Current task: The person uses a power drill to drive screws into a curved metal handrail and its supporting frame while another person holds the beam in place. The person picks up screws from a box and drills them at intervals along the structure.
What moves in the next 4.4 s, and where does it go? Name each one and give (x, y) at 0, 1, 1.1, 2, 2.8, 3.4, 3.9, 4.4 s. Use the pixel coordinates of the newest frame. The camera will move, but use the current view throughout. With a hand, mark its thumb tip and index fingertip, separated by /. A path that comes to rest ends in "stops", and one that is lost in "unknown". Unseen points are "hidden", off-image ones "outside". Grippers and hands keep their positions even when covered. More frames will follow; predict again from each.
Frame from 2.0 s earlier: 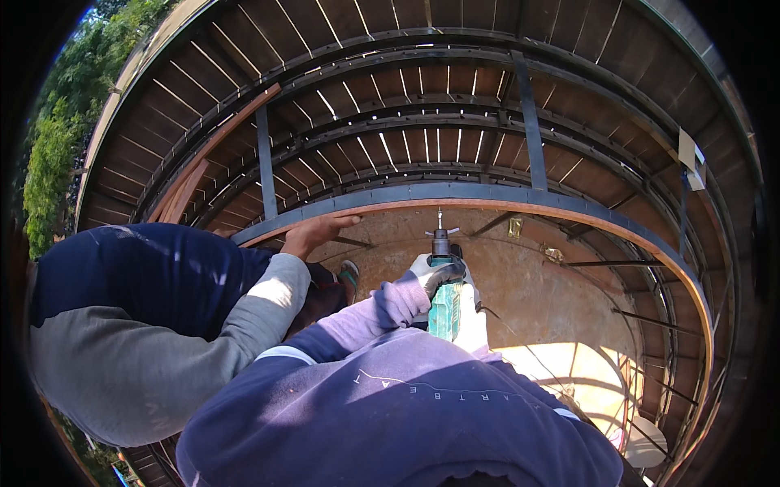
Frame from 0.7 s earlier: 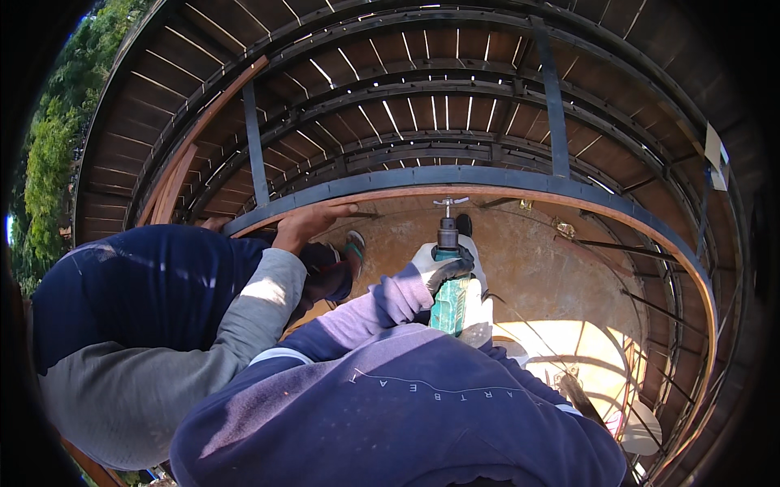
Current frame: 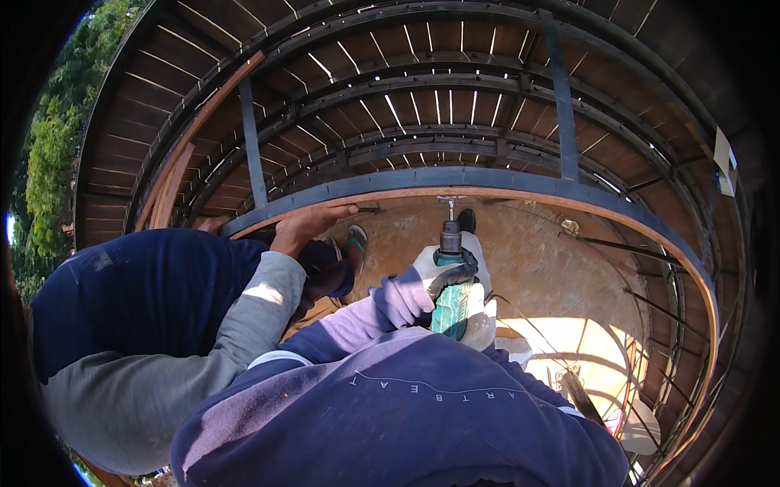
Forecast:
teal power drill: (452, 280) (452, 278) (444, 284) (593, 298) (600, 276) (632, 291) (641, 282) (639, 279)
left hand: (469, 270)/(472, 266) (470, 257)/(471, 253) (460, 267)/(464, 265) (619, 295)/(617, 278) (613, 287)/(608, 276) (642, 298)/(636, 290) (651, 292)/(641, 274) (646, 292)/(638, 280)
right hand: (480, 285)/(455, 283) (474, 278)/(445, 287) (468, 284)/(439, 289) (573, 322)/(600, 280) (708, 221)/(706, 207) (718, 157)/(716, 151) (713, 148)/(709, 136) (703, 133)/(699, 123)

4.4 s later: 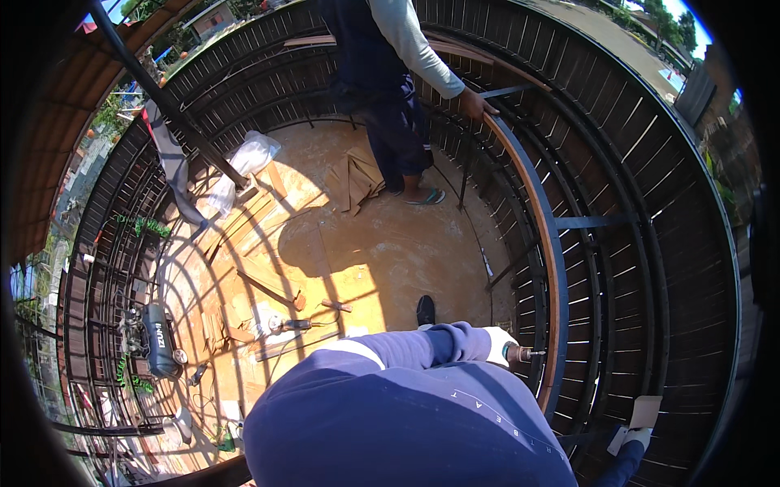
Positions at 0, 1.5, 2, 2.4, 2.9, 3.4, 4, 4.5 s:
teal power drill: (512, 353) (492, 345) (494, 346) (505, 324) (479, 263) (440, 202) (456, 167) (467, 146)
small metal screw: hidden hidden hidden (613, 350) (514, 243) (462, 180) (478, 146) hidden
left hand: (504, 367)/(508, 359) (491, 360)/(496, 354) (493, 361)/(498, 353) (505, 341)/(509, 332) (482, 279)/(488, 267) (438, 214)/(446, 208) (455, 176)/(460, 174) (466, 151)/(475, 157)
right hand: (637, 429)/(642, 423) (635, 443)/(636, 434) (651, 439)/(656, 433) (615, 354)/(620, 341) (530, 249)/(524, 234) (475, 185)/(473, 174) (487, 149)/(483, 144) (487, 142)/(485, 134)

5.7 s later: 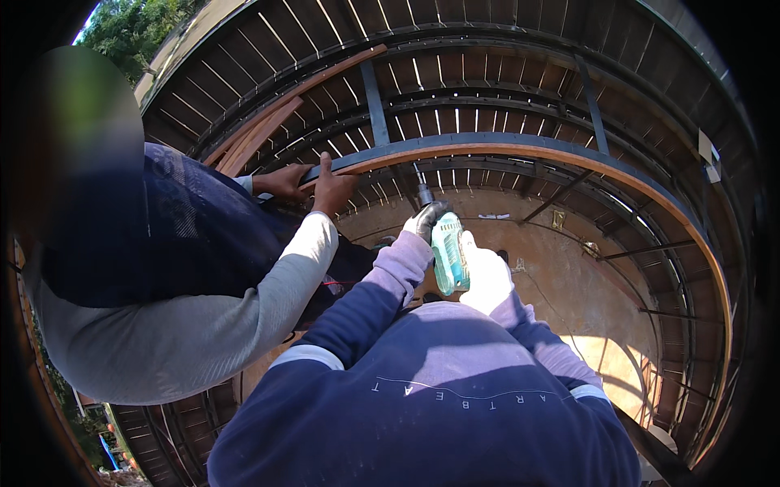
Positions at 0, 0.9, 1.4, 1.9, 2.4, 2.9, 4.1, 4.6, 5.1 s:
teal power drill: (446, 246) (436, 239) (432, 241) (430, 241) (429, 240) (430, 235) (429, 233) (428, 234) (436, 230)
left hand: (441, 206)/(444, 209) (436, 201)/(439, 205) (432, 205)/(437, 205) (431, 204)/(436, 206) (429, 219)/(436, 222) (433, 208)/(437, 212) (436, 214)/(436, 214) (438, 211)/(437, 212) (444, 214)/(439, 215)
right hand: (462, 277)/(464, 239) (443, 276)/(456, 236) (444, 278)/(453, 237) (439, 278)/(452, 238) (440, 286)/(448, 256) (443, 277)/(448, 256) (431, 259)/(442, 246) (422, 262)/(439, 242) (432, 264)/(452, 228)

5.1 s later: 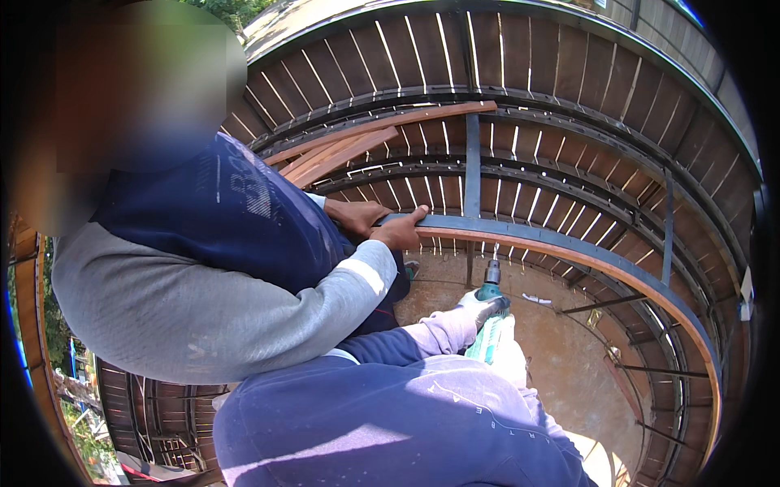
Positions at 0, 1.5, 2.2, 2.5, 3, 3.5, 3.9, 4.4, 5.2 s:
right hand: (476, 350)/(505, 318) (489, 327)/(485, 321) (471, 345)/(482, 329) (471, 348)/(480, 332) (487, 333)/(480, 336) (467, 351)/(491, 320) (471, 348)/(489, 324) (472, 349)/(493, 317) (475, 344)/(498, 312)

